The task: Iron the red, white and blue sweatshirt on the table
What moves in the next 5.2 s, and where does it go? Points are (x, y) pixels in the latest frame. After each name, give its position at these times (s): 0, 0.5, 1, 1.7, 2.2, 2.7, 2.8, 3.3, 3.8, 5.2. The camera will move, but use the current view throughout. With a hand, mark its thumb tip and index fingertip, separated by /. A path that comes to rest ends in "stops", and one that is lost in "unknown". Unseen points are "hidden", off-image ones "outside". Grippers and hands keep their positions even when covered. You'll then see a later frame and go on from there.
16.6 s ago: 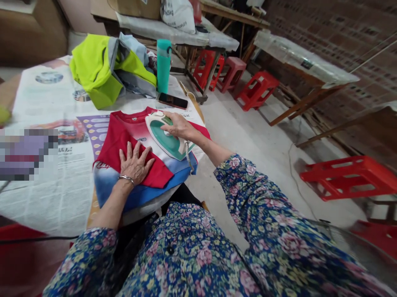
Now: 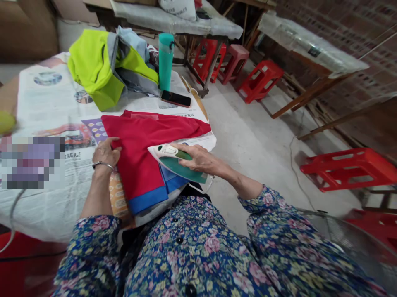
green and white steam iron: (177, 163) (164, 179) (185, 167) (187, 170) (189, 170) (189, 170) (188, 171) (189, 170) (191, 171) (188, 168)
red, white and blue sweatshirt: (144, 158) (144, 158) (144, 158) (147, 155) (144, 157) (143, 158) (142, 158) (133, 166) (141, 164) (147, 166)
left hand: (119, 148)/(117, 140) (119, 147)/(117, 141) (124, 142)/(119, 132) (160, 119)/(161, 117) (76, 189)/(58, 186) (70, 190)/(46, 190) (129, 169)/(101, 167) (80, 184)/(81, 173) (132, 129)/(128, 125) (106, 130)/(102, 130)
right hand: (179, 163)/(164, 148) (168, 179)/(152, 167) (185, 166)/(176, 147) (184, 167)/(176, 152) (186, 165)/(176, 149) (186, 165)/(177, 148) (185, 165)/(177, 149) (186, 164)/(177, 148) (184, 168)/(176, 150) (184, 163)/(176, 148)

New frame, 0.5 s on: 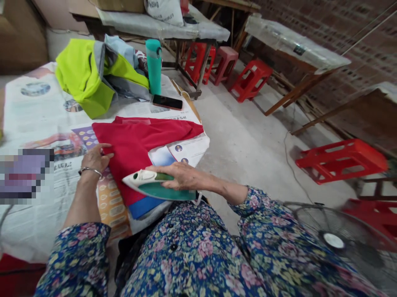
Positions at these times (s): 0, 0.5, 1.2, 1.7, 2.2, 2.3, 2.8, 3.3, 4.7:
green and white steam iron: (159, 184) (179, 170) (182, 173) (183, 172) (183, 173) (183, 173) (184, 172) (185, 173) (182, 170)
red, white and blue sweatshirt: (140, 158) (140, 158) (141, 160) (138, 163) (136, 163) (135, 164) (127, 172) (133, 170) (141, 171)
left hand: (112, 154)/(110, 148) (117, 149)/(111, 139) (152, 124)/(153, 121) (68, 201)/(49, 199) (61, 202)/(36, 204) (122, 176)/(94, 176) (72, 195)/(73, 183) (124, 135)/(119, 131) (98, 138)/(94, 138)
right hand: (163, 183)/(145, 172) (179, 168)/(169, 150) (179, 170)/(169, 155) (180, 168)/(170, 153) (180, 167)/(170, 152) (179, 168)/(170, 152) (180, 166)/(170, 151) (178, 171)/(170, 154) (178, 166)/(169, 151)

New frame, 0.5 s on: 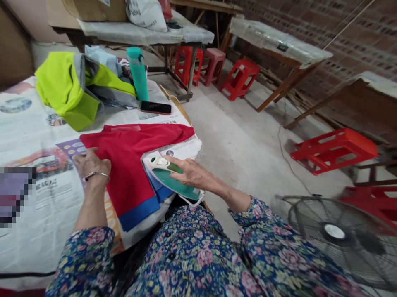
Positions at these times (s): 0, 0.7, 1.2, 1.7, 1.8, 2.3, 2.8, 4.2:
red, white and blue sweatshirt: (135, 169) (132, 169) (129, 172) (126, 174) (125, 175) (118, 184) (123, 181) (133, 181)
left hand: (107, 160)/(100, 150) (141, 132)/(142, 129) (55, 220)/(35, 220) (46, 223)/(18, 229) (113, 188)/(83, 190) (60, 214)/(61, 200) (112, 146)/(108, 142) (86, 151)/(82, 151)

